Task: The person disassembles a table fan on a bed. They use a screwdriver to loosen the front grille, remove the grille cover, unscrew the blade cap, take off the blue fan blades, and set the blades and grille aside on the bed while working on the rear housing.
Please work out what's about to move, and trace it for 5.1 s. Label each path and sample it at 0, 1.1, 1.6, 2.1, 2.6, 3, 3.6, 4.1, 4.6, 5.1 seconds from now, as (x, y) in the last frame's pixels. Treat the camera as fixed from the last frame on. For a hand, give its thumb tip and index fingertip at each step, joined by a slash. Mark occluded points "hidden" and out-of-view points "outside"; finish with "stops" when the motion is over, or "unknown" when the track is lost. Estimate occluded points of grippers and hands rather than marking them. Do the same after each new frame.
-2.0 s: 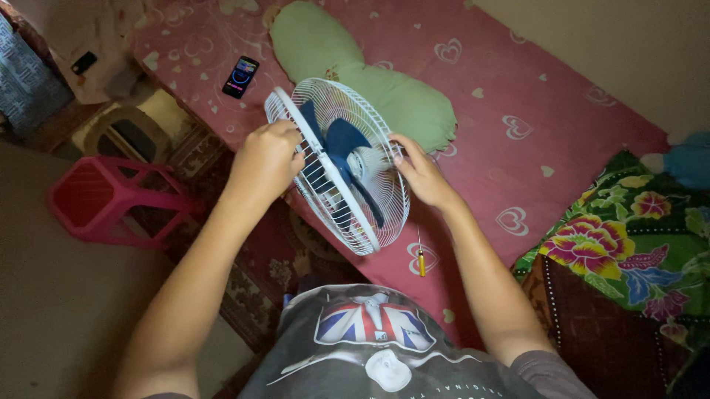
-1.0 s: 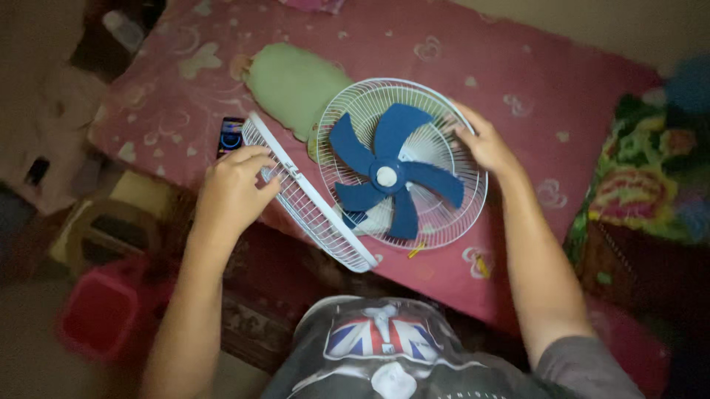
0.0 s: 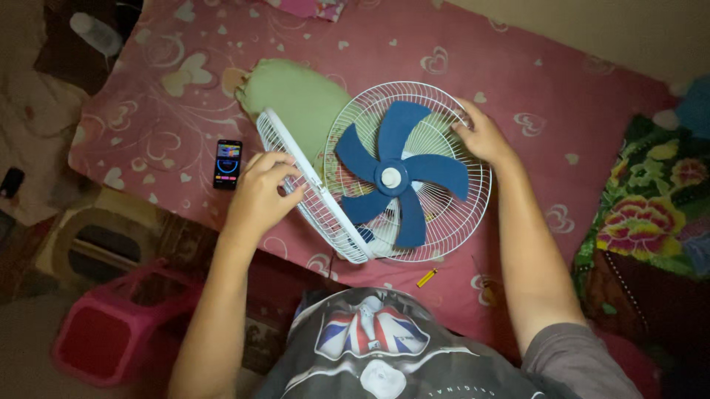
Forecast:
white front fan grille: (309, 191) (310, 221) (376, 306) (415, 343) (435, 340) (469, 323) (468, 313) (466, 304) (484, 303) (544, 316)
left hand: (302, 188)/(297, 175) (312, 242)/(308, 231) (376, 300)/(360, 270) (400, 328)/(394, 292) (415, 324)/(410, 310) (447, 309)/(438, 304) (440, 304)/(434, 299) (441, 287)/(432, 288) (454, 297)/(454, 288) (565, 358)/(561, 350)
right hand: (454, 124)/(454, 99) (350, 276)/(348, 260) (442, 318)/(428, 301) (463, 340)/(447, 324) (481, 326)/(474, 319) (509, 292)/(510, 294) (519, 283)/(521, 283) (494, 304)/(501, 281) (504, 300)/(531, 274) (635, 296)/(640, 288)

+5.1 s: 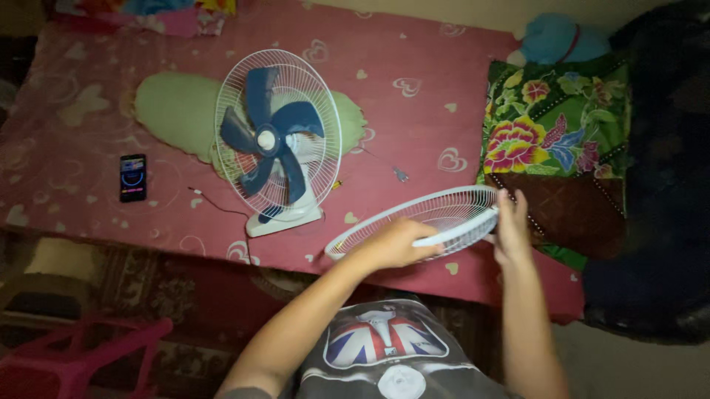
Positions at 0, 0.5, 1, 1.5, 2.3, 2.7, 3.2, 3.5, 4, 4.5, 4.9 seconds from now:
white front fan grille: (416, 225) (434, 178) (426, 133) stops
white table fan body with rear grille: (278, 139) (278, 139) (278, 139) (278, 139) (278, 139) (278, 139) (292, 142) (302, 154) (297, 160) (281, 170) (267, 167)
blue fan blades: (268, 137) (268, 137) (268, 137) (268, 137) (268, 137) (268, 137) (281, 148) (292, 162) (289, 172) (275, 184) (263, 182)
white blade cap: (266, 140) (266, 140) (266, 140) (266, 140) (266, 140) (266, 140) (279, 150) (290, 165) (288, 176) (274, 189) (260, 187)
left hand: (437, 254)/(437, 251) (445, 216)/(445, 210) (367, 225)/(364, 200) (351, 218)/(348, 201) (262, 188)/(264, 173) (213, 153)/(206, 135) (222, 115)/(210, 94) (232, 120)/(233, 113) (212, 124)/(212, 121) (190, 163)/(181, 148) (252, 116)/(250, 97)
right hand: (502, 195)/(514, 193) (507, 187)/(508, 169) (477, 138)/(495, 119) (464, 150)/(471, 143) (359, 138)/(353, 134) (337, 108)/(338, 89) (329, 83)/(337, 75) (332, 93)/(332, 98) (336, 109)/(335, 110) (307, 123)/(307, 112) (316, 136)/(315, 123)

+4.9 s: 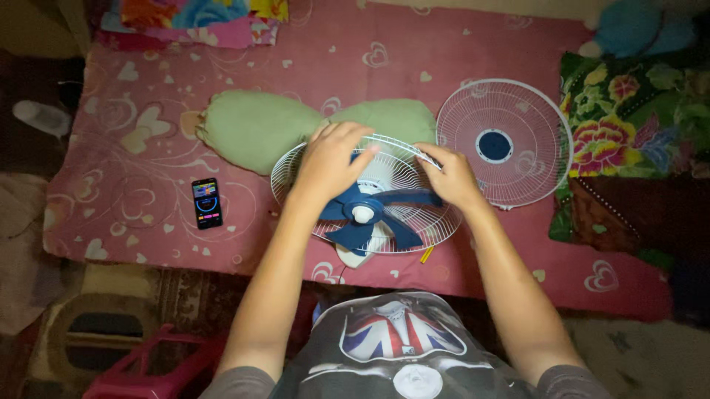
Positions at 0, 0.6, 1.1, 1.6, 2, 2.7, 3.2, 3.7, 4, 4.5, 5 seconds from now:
white table fan body with rear grille: (368, 194) (381, 188) (370, 188) (357, 188) (352, 193) (387, 186) stops
blue fan blades: (364, 208) (375, 202) (356, 214) (342, 215) (339, 219) (389, 205) (383, 199) (386, 196) (386, 198) (392, 196) (390, 203)
white blade cap: (362, 214) (372, 207) (350, 220) (337, 223) (334, 226) (387, 208) (382, 206) (386, 203) (387, 204) (393, 201) (391, 207)
left hand: (372, 149)/(366, 129) (388, 138)/(379, 128) (343, 155)/(339, 150) (313, 152)/(309, 153) (302, 162)/(300, 162) (411, 150)/(409, 128) (387, 218)/(382, 203) (388, 210)/(387, 199) (304, 174)/(284, 159) (313, 175)/(307, 159) (316, 174)/(320, 163)
right hand: (421, 160)/(418, 145) (469, 177)/(456, 173) (388, 214)/(378, 218) (393, 213)/(392, 216) (412, 190)/(409, 187) (432, 151)/(431, 133) (424, 139)/(424, 127) (429, 135)/(429, 125) (432, 136)/(431, 125) (445, 134)/(442, 126) (447, 139)/(447, 133)

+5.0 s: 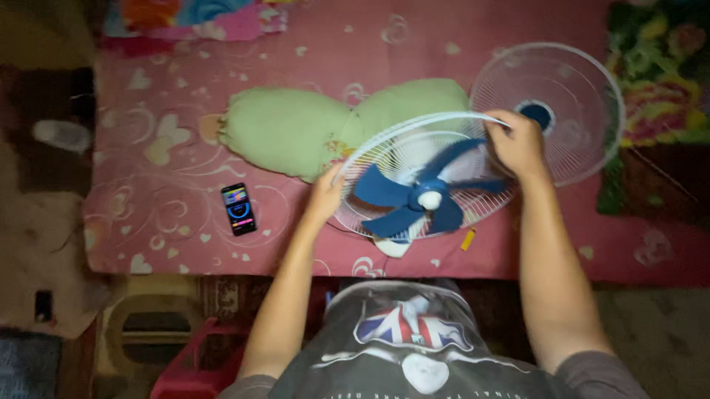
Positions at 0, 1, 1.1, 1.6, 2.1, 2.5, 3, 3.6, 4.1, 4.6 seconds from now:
white table fan body with rear grille: (422, 180) (434, 162) (433, 161) (432, 156) (414, 135) stops
blue fan blades: (428, 195) (440, 176) (438, 175) (435, 170) (418, 144) (409, 146) stops
white blade cap: (429, 199) (441, 182) (440, 178) (436, 174) (418, 147) (409, 150) stops
left hand: (347, 172)/(349, 159) (358, 151)/(363, 132) (357, 150)/(362, 130) (355, 142)/(353, 122) (347, 168)/(332, 140) (397, 187)/(398, 160) (397, 178)/(391, 144) (412, 170)/(402, 130) stops
right hand: (490, 121)/(488, 115) (433, 187)/(450, 178) (432, 183)/(450, 178) (429, 176)/(446, 172) (411, 148)/(428, 139) (399, 153)/(418, 143) (400, 154)/(415, 144) (413, 162)/(414, 141) (409, 158)/(413, 148) (407, 161)/(416, 142)

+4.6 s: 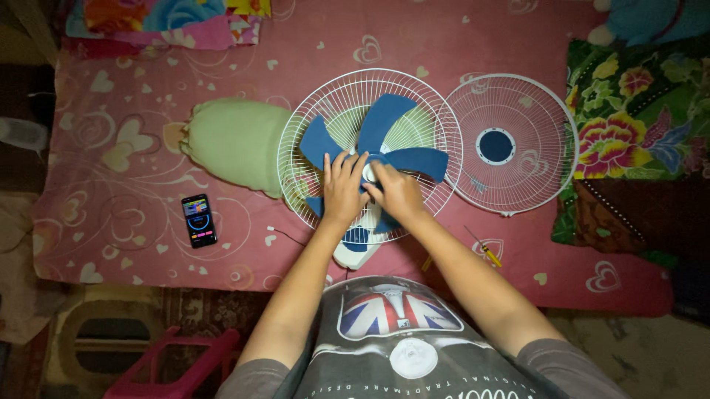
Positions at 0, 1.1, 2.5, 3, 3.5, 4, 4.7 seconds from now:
right hand: (366, 185)/(376, 167) (369, 181)/(372, 167) (368, 183)/(374, 168) (368, 181)/(379, 172) (372, 186)/(382, 181) (371, 186)/(381, 173) (376, 185)/(382, 169)

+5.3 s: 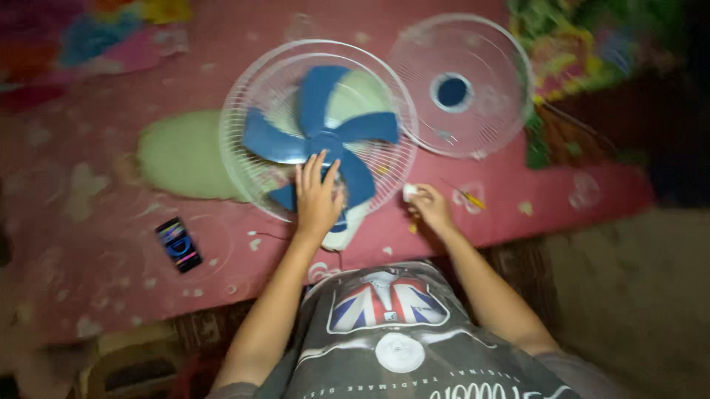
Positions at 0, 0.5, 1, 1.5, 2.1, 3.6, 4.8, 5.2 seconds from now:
white blade cap: (410, 193) (456, 201) (493, 182) (488, 174) (488, 174) hidden hidden hidden
left hand: (341, 192)/(336, 162) (398, 220)/(407, 199) (445, 228)/(444, 202) (449, 226)/(444, 196) (395, 209)/(378, 187) (327, 160)/(310, 166) (322, 173)/(314, 171) (231, 175)/(225, 170)
right hand: (406, 192)/(406, 181) (447, 202)/(450, 186) (488, 183)/(490, 171) (488, 190)/(493, 162) (425, 181)/(419, 153) (327, 157)/(333, 135) (331, 150)/(327, 133) (328, 146)/(325, 130)

